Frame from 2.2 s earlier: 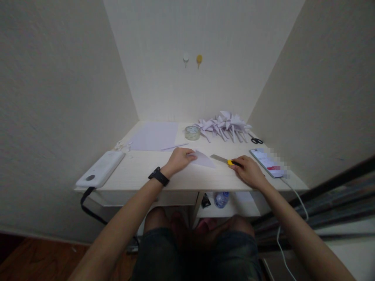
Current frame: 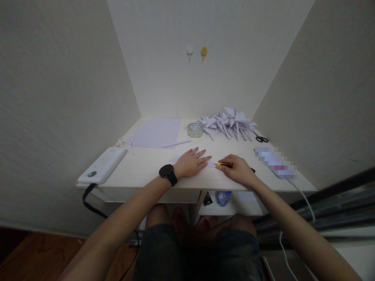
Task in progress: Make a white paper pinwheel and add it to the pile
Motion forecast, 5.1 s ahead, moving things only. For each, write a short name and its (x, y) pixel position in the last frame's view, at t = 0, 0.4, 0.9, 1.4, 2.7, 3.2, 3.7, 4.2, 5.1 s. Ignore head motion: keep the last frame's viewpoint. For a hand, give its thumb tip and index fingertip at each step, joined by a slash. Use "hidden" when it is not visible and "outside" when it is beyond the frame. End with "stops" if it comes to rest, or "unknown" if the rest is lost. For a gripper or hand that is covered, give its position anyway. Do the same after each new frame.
yellow utility knife: (232, 167) (232, 168) (231, 166) (232, 164) (245, 166) (247, 166) (238, 157) (241, 145) (237, 139)
left hand: (207, 164)/(211, 157) (204, 162)/(208, 154) (203, 162)/(207, 154) (203, 162)/(207, 154) (201, 160)/(203, 153) (199, 155)/(201, 149) (214, 166)/(211, 167) (212, 161)/(208, 162) (199, 162)/(201, 158)
right hand: (218, 166)/(217, 164) (213, 164)/(220, 167) (217, 166)/(218, 166) (220, 166)/(219, 166) (242, 158)/(243, 152) (243, 168)/(239, 165) (233, 161)/(225, 155) (225, 156)/(218, 148) (221, 137)/(220, 138)

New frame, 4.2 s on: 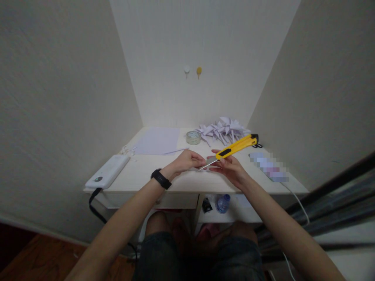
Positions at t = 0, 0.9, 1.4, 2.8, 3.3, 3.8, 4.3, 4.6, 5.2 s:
folded white paper triangle: (198, 165) (197, 160) (196, 157) (196, 160) stops
left hand: (208, 165)/(205, 166) (197, 167)/(200, 163) (195, 160)/(197, 158) (197, 167)/(198, 162) (198, 163)/(200, 162) stops
right hand: (219, 160)/(213, 153) (217, 143)/(217, 144) (219, 143)/(219, 144) (217, 152)/(219, 149) (216, 153)/(218, 151) (212, 157)/(214, 155) (211, 157)/(212, 157) stops

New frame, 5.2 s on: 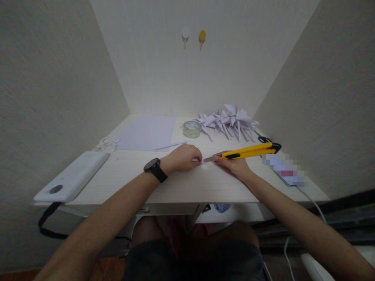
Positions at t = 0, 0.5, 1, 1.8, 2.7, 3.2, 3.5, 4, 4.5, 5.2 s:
yellow utility knife: (245, 153) (246, 154) (245, 153) (246, 154) (245, 154) (245, 154) (247, 158) (248, 161) (256, 149) (252, 149)
folded white paper triangle: (197, 159) (197, 159) (195, 157) (194, 157) (195, 157) (195, 156) (195, 157) (195, 156) (192, 153) (196, 161)
left hand: (200, 163)/(201, 164) (200, 163)/(201, 164) (201, 162)/(202, 164) (200, 159)/(200, 164) (200, 159)/(200, 163) (200, 159)/(200, 163) (201, 159)/(200, 162) (203, 159)/(201, 161) (205, 159)/(203, 161) (185, 171)/(195, 174)
right hand: (214, 158)/(214, 157) (213, 158)/(214, 158) (213, 159)/(213, 160) (214, 159)/(213, 159) (214, 159)/(213, 160) (213, 160)/(213, 159) (213, 158)/(213, 160) (214, 163)/(212, 162) (224, 150)/(226, 148) (224, 150)/(227, 148)

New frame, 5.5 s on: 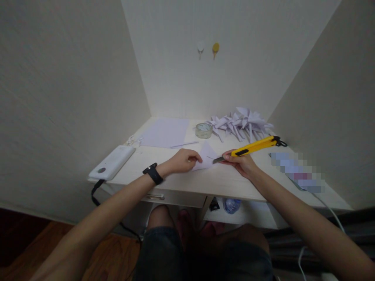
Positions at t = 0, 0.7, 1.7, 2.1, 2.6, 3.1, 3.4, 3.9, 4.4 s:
folded white paper triangle: (204, 157) (206, 152) (207, 151) (208, 153) (217, 147) (217, 154) (215, 151) (214, 147) (212, 151)
left hand: (193, 160)/(201, 162) (209, 155)/(212, 151) (210, 155)/(212, 154) (212, 158)/(214, 150) (216, 165)/(219, 147) (215, 164)/(219, 155) (212, 155)/(220, 150) (214, 152)/(208, 145) (213, 164)/(211, 157)
right hand: (225, 158)/(226, 154) (225, 154)/(225, 152) (228, 151)/(229, 150) (229, 151)/(231, 149) (233, 149)/(234, 147) (234, 151)/(233, 149) (234, 150)/(235, 148) (233, 150)/(234, 148) (229, 153)/(231, 151)

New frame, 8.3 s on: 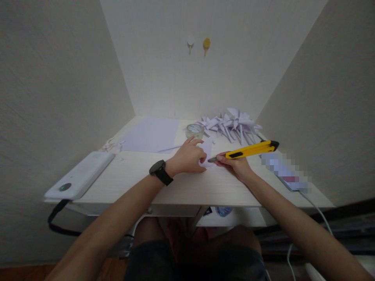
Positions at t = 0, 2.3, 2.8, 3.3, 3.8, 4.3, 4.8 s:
yellow utility knife: (246, 151) (256, 164) (251, 169) stops
folded white paper triangle: (204, 154) hidden (199, 160) stops
right hand: (218, 158)/(218, 156) (221, 164)/(222, 163) (214, 171)/(214, 171) stops

